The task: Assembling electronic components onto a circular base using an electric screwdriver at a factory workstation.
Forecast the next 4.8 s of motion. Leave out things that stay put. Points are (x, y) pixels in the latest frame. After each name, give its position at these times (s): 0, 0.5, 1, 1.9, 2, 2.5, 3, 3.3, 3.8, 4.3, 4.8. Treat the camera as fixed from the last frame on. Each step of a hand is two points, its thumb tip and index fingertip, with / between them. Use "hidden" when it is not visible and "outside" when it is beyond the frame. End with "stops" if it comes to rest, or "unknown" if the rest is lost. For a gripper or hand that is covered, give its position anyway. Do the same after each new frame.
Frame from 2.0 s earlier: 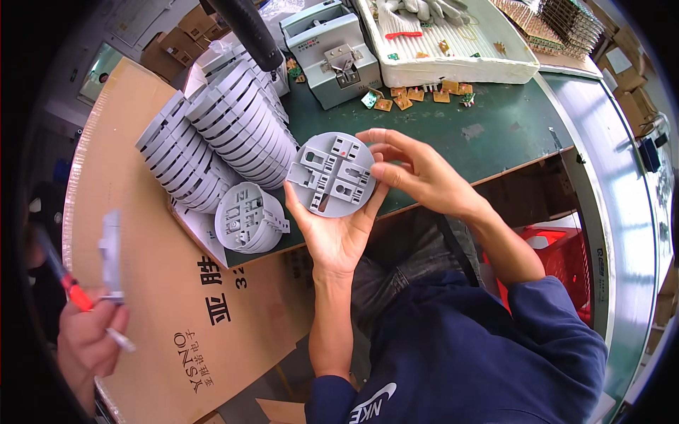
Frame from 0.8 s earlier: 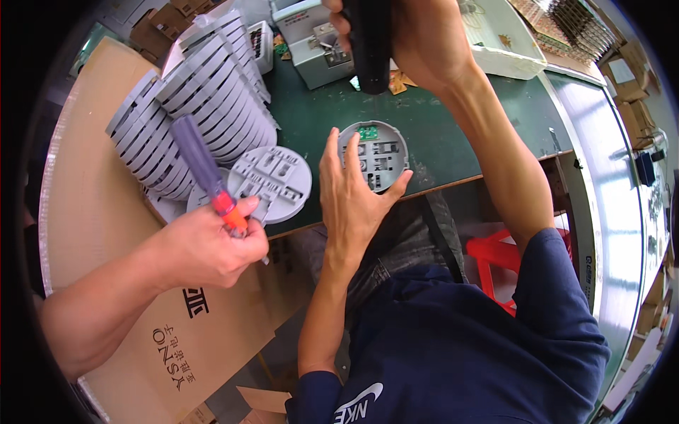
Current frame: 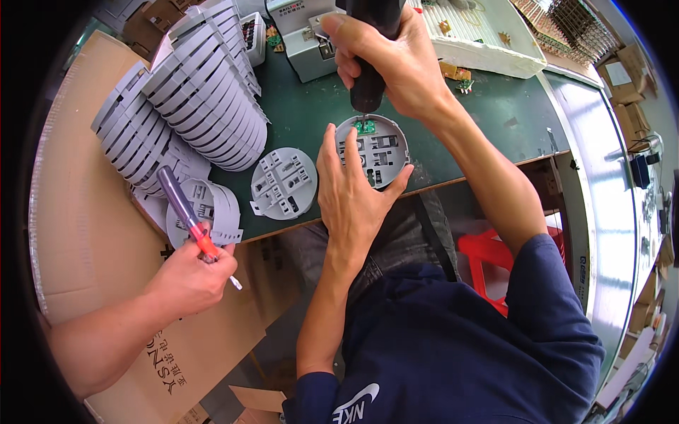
black electric screwdriver: (373, 45) (371, 47) (360, 54) (359, 54) (358, 49) (298, 22) (271, 14) (272, 25) (272, 30) (248, 23) (248, 23)
round gray plastic base: (371, 153) (372, 151) (371, 153) (373, 151) (373, 151) (372, 151) (374, 150) (376, 148) (372, 150) (382, 154) (385, 156)
left hand: (406, 168)/(350, 132) (405, 168)/(350, 132) (406, 169)/(349, 132) (408, 168)/(350, 132) (407, 168)/(351, 131) (406, 166)/(349, 134) (408, 165)/(353, 131) (408, 165)/(352, 129) (405, 165)/(348, 131) (412, 174)/(348, 117) (413, 176)/(335, 118)
right hand: (325, 16)/outside (321, 15)/outside (303, 25)/(304, 10) (302, 25)/(325, 39) (298, 11)/(321, 27) unknown

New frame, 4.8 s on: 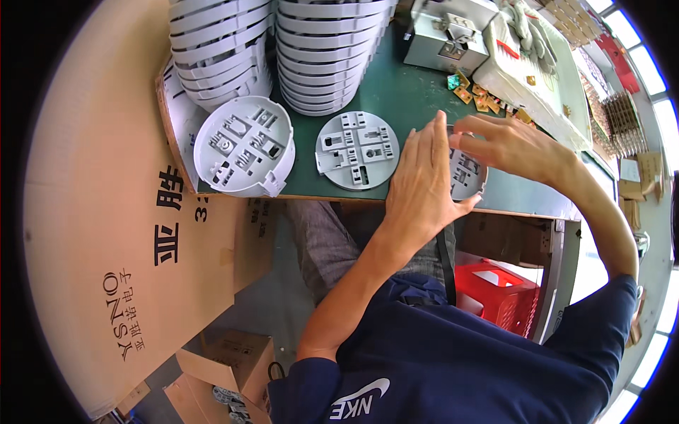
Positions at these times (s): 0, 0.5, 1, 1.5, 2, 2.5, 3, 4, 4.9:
round gray plastic base: (457, 166) (471, 181) (460, 170) (459, 167) (459, 158) stops
small green and tan circuit board: (463, 140) (464, 144) (464, 148) (467, 146) (491, 155) (503, 168) (501, 167) (493, 164) (508, 162)
left hand: (469, 194)/(437, 111) (479, 204)/(447, 117) (471, 202)/(444, 117) (469, 198)/(441, 114) (486, 171)/(476, 134) (474, 175)/(480, 133) (478, 174)/(482, 157) (471, 174)/(469, 160) (485, 181)/(475, 149)
right hand: (481, 159)/(457, 141) (494, 168)/(474, 151) (483, 166)/(459, 139) (481, 154)/(462, 137) (480, 169)/(487, 133) (484, 177)/(469, 138) (490, 180)/(473, 149) (471, 179)/(471, 148) (487, 171)/(486, 145)

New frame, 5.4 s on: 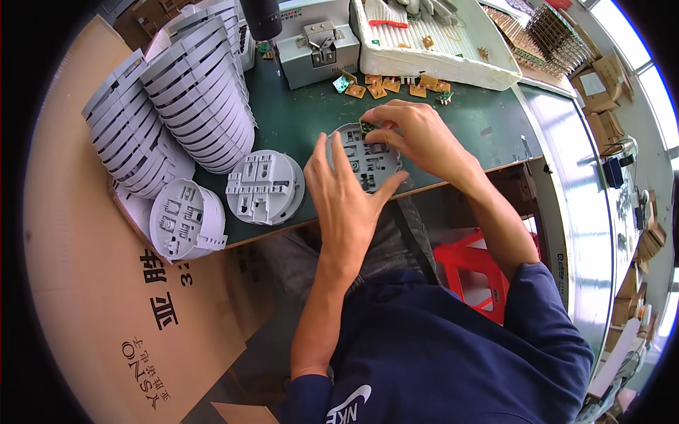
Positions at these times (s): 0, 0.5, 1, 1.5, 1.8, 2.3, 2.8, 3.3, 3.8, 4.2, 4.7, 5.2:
black electric screwdriver: (261, 18) (261, 18) (261, 18) (261, 18) outside outside (362, 28) (340, 39) (325, 38) (318, 24) (242, 11) (242, 11)
round gray plastic base: (366, 158) (374, 161) (373, 159) (375, 159) (369, 156) (358, 156) (355, 150) (355, 151) (352, 150) (352, 150) (348, 150) (565, 142)
round gray plastic base: (264, 187) (264, 187) (264, 187) (264, 187) (264, 187) (264, 187) (264, 187) (264, 187) (264, 187) (264, 187) (270, 182) (306, 166)
small green and tan circuit board: (368, 130) (365, 135) (364, 137) (341, 129) stops
left hand: (398, 177)/(332, 133) (401, 183)/(346, 133) (403, 184)/(354, 139) (399, 179)/(355, 137) (396, 174)/(348, 135) (390, 171)/(337, 138) (384, 165)/(330, 135) (387, 165)/(332, 134) (384, 165)/(328, 133) (380, 212)/(324, 158) (296, 189)/(253, 170) (339, 187)/(284, 129)
right hand: (370, 139)/(368, 123) (372, 144)/(362, 122) (387, 147)/(372, 132) (359, 37)/(365, 2) outside outside (317, 24)/outside (294, 42)/(308, 44) (278, 38)/(303, 42) outside/(296, 8) (346, 187)/(333, 135) (569, 148)/(575, 135)

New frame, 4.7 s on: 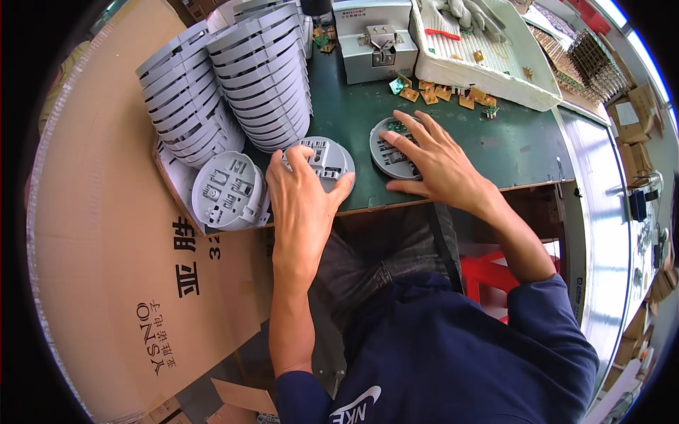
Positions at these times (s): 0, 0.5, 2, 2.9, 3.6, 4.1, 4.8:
round gray plastic base: (402, 147) (596, 168) (610, 270) stops
round gray plastic base: (320, 167) (365, 155) (411, 148) (416, 138) (416, 138) (418, 144) (412, 140)
small green and tan circuit board: hidden hidden (475, 128) (422, 171) (456, 155) (452, 126) (444, 142)
left hand: (345, 178)/(306, 154) (391, 180)/(350, 117) (418, 180)/(394, 131) (413, 163)/(411, 162) (434, 164)/(436, 147) (434, 158)/(421, 126) (436, 155)/(430, 148)
right hand: (392, 183)/(386, 132) (599, 175)/(606, 162) (467, 141)/(469, 109) (433, 181)/(418, 147) (447, 168)/(435, 142) (452, 137)/(443, 116) (441, 155)/(436, 133)

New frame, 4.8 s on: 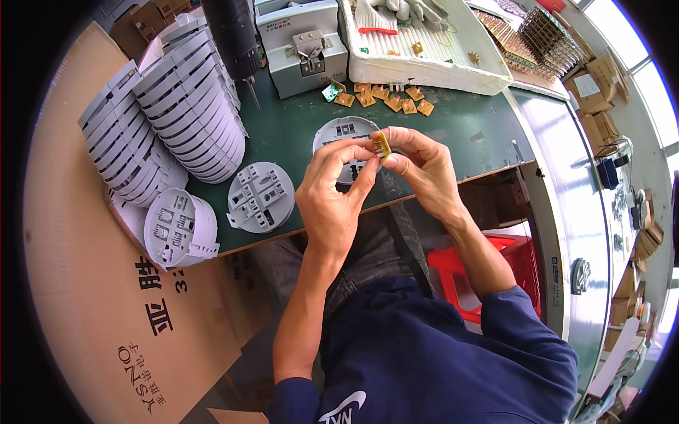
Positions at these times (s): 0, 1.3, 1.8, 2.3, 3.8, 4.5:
black electric screwdriver: (233, 37) (233, 37) (233, 37) (231, 14) (360, 48) (340, 53)
small green and tan circuit board: (382, 145) (341, 131) stops
left hand: (374, 161)/(366, 155) (377, 174)/(333, 132) (382, 173)/(335, 133) stops
right hand: (381, 159)/(373, 137) (370, 141)/(353, 125) (377, 139)/(353, 126) outside (319, 32)/(320, 15) (299, 52)/(315, 46)

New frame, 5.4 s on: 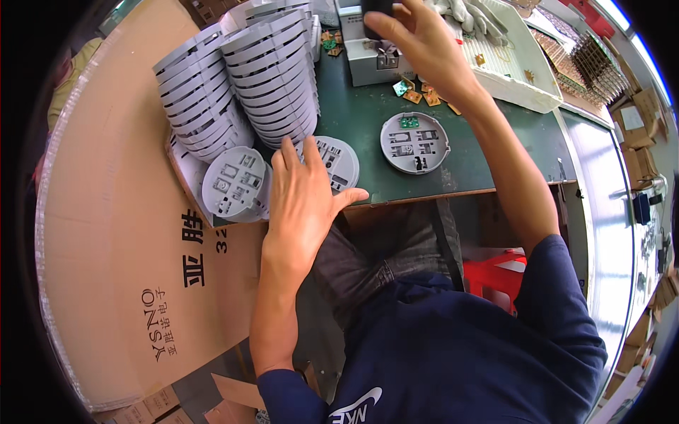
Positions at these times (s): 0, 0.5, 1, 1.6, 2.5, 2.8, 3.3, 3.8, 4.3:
black electric screwdriver: (378, 18) outside stops
round gray plastic base: (414, 143) (427, 143) (603, 213) (610, 224) stops
round gray plastic base: (329, 166) (335, 147) (394, 153) (412, 135) stops
small green and tan circuit board: (483, 115) (483, 115) (483, 115) (487, 120) (444, 160) (451, 164) (447, 167) (439, 168) (420, 111)
left hand: (354, 192)/(307, 138) (364, 174)/(311, 101) (363, 139)/(401, 122) (429, 151)/(372, 119) (431, 170)/(428, 151) (431, 171)/(431, 159) (426, 174)/(426, 159) (420, 173)/(419, 162) (436, 164)/(401, 108)
right hand: (367, 23)/(378, 1) (431, 170)/(418, 127) (593, 210)/(608, 201) (474, 126)/(481, 111) (443, 173)/(437, 153) (447, 175)/(437, 149) (443, 177)/(434, 153) (436, 180)/(427, 153) (424, 120)/(422, 100)

